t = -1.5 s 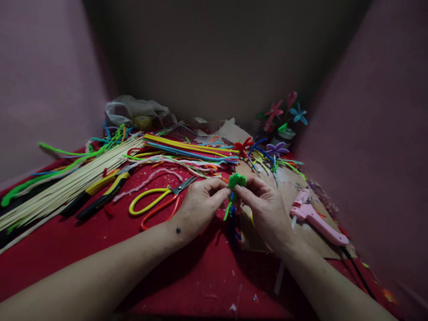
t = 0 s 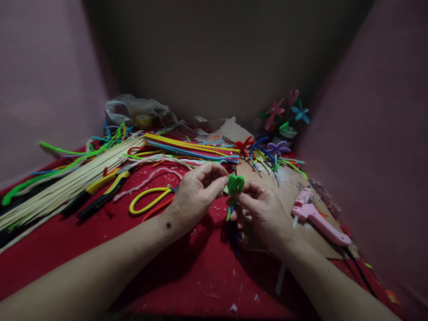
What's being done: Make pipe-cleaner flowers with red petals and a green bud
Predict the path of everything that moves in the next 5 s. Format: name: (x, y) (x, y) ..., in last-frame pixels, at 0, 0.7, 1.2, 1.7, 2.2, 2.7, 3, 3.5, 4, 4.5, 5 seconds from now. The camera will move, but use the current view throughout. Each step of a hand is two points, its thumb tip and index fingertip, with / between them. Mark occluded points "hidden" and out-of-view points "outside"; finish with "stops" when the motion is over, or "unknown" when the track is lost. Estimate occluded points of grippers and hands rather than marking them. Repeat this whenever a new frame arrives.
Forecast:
green pipe-cleaner bud: (235, 185) (233, 188) (233, 190) (234, 192) (232, 193) (239, 183) (236, 184) (235, 186) stops
left hand: (230, 179)/(229, 178) (229, 187)/(237, 169) (225, 187)/(235, 178) (232, 188)/(238, 186) (230, 186)/(234, 188) (234, 183)/(229, 160) (236, 189)/(233, 193) (234, 191)/(234, 194) (234, 190)/(229, 182) (226, 188)/(229, 182) (230, 190)/(232, 185)
right hand: (233, 195)/(236, 195) (232, 199)/(235, 199) (233, 201)/(235, 201) (234, 202)/(235, 204) (232, 201)/(234, 202) (237, 191)/(239, 194) (236, 193)/(241, 193) (234, 195)/(236, 197) (235, 196)/(236, 199) (236, 198)/(237, 205) (239, 198)/(238, 206)

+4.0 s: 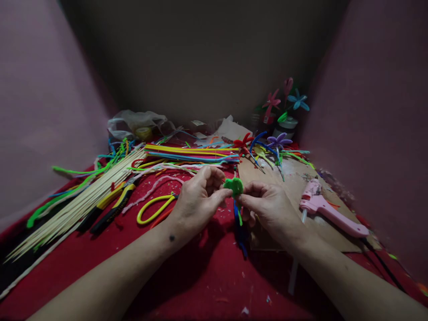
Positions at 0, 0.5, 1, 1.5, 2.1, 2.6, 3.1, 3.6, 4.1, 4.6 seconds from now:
left hand: (233, 191)/(227, 184) (225, 190)/(227, 183) (229, 191)/(230, 186) (229, 198)/(235, 186) (228, 195)/(234, 192) (226, 191)/(233, 191) (226, 193)/(236, 193) (234, 191)/(229, 184) (235, 195)/(236, 195) (235, 194)/(238, 195)
right hand: (235, 197)/(237, 200) (237, 199)/(238, 206) (241, 198)/(240, 207) (242, 201)/(240, 209) (240, 199)/(236, 206) (238, 199)/(229, 203) (234, 201)/(228, 203) (237, 190)/(232, 191) (235, 193)/(228, 196) (234, 194)/(227, 196)

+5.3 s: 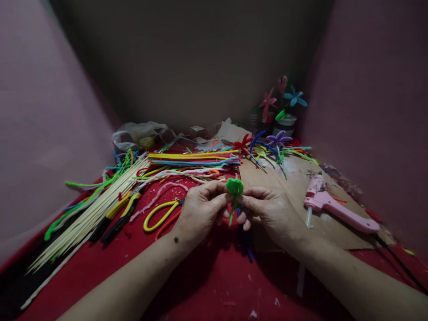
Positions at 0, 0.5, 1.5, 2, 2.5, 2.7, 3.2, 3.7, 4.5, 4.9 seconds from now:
green pipe-cleaner bud: (235, 187) (236, 187) (238, 187) (234, 192) (239, 196) (239, 196) (239, 194) (241, 193) (236, 196) (237, 198)
left hand: (236, 194)/(236, 196) (235, 195)/(233, 197) (233, 191)/(228, 181) (233, 202)/(236, 184) (231, 202)/(238, 197) (231, 200)/(237, 197) (229, 203)/(241, 201) (230, 205)/(243, 203) (227, 197)/(232, 194) (228, 197)/(233, 197)
right hand: (234, 196)/(229, 199) (235, 196)/(229, 198) (237, 195)/(236, 200) (243, 199)/(237, 204) (244, 201)/(237, 208) (243, 201)/(236, 209) (247, 196)/(240, 200) (249, 194)/(241, 196) (243, 208)/(238, 214) (243, 207)/(239, 212)

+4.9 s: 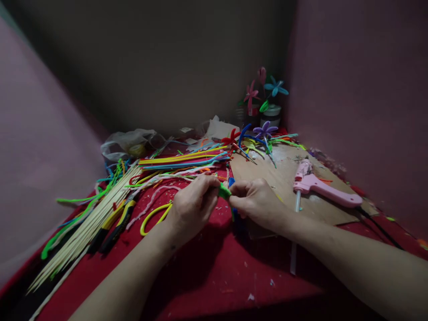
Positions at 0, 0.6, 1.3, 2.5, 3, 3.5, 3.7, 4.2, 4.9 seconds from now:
green pipe-cleaner bud: (225, 191) (225, 185) (222, 181) (235, 160) (227, 166) (222, 171) (221, 172) (221, 174) (225, 170)
green pipe-cleaner leaf: (201, 207) (201, 207) hidden (214, 188) (219, 166) (219, 171) hidden hidden hidden
left hand: (215, 192)/(220, 190) (212, 197)/(214, 184) (219, 189)/(221, 191) (209, 199)/(202, 208) (219, 184)/(216, 191) (223, 187)/(224, 193) (221, 188)/(225, 192) (220, 191)/(221, 196) (227, 192)/(220, 194)
right hand: (233, 199)/(228, 205) (239, 184)/(229, 180) (222, 190)/(219, 193) (232, 172)/(236, 174) (227, 180)/(226, 179) (223, 180)/(218, 180) (223, 184)/(216, 182) (221, 190)/(215, 191) (224, 189)/(221, 187)

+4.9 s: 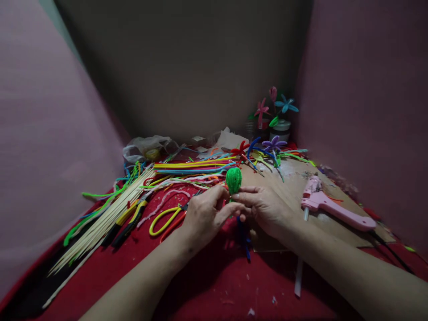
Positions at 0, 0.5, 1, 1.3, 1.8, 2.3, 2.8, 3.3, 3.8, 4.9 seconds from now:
green pipe-cleaner bud: (233, 180) (245, 170) (247, 167) (247, 166) (252, 163) (252, 164) (251, 167) (248, 170) (246, 170) (244, 170)
thin green stem stick: hidden hidden hidden hidden (232, 182) (232, 186) (231, 197) (231, 197) (230, 196) (228, 235)
left hand: (235, 201)/(227, 203) (185, 173)/(185, 176) (192, 182)/(194, 187) (193, 180)/(195, 182) (221, 191)/(226, 193) (225, 199)/(228, 206) (229, 204)/(234, 210) (231, 212)/(234, 217) (225, 215)/(231, 216) (243, 206)/(244, 209)
right hand: (231, 198)/(229, 196) (241, 185)/(240, 184) (243, 182)/(243, 182) (243, 181)/(244, 182) (245, 177)/(245, 178) (246, 179)/(244, 178) (243, 181)/(239, 177) (240, 186)/(237, 182) (239, 187)/(241, 187) (240, 186)/(240, 192)

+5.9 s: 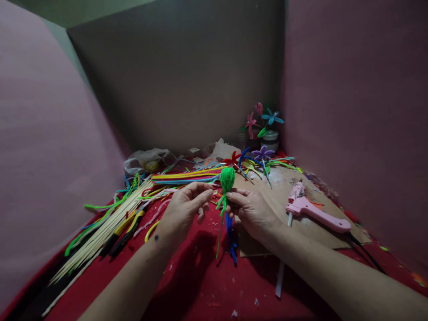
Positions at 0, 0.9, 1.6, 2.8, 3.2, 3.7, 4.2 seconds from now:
green pipe-cleaner bud: (227, 179) (226, 180) (223, 180) (236, 189) (236, 190) (227, 190) (234, 193)
left hand: (216, 192)/(215, 192) (229, 195)/(226, 192) (227, 195)/(223, 194) (230, 201)/(227, 199) (228, 208)/(231, 204) (222, 203)/(225, 205) (223, 206)/(228, 207)
right hand: (224, 195)/(221, 195) (225, 194)/(227, 196) (223, 194)/(230, 197) (223, 194)/(228, 193) (223, 195)/(229, 194) (227, 186)/(224, 181) (226, 192)/(229, 189)

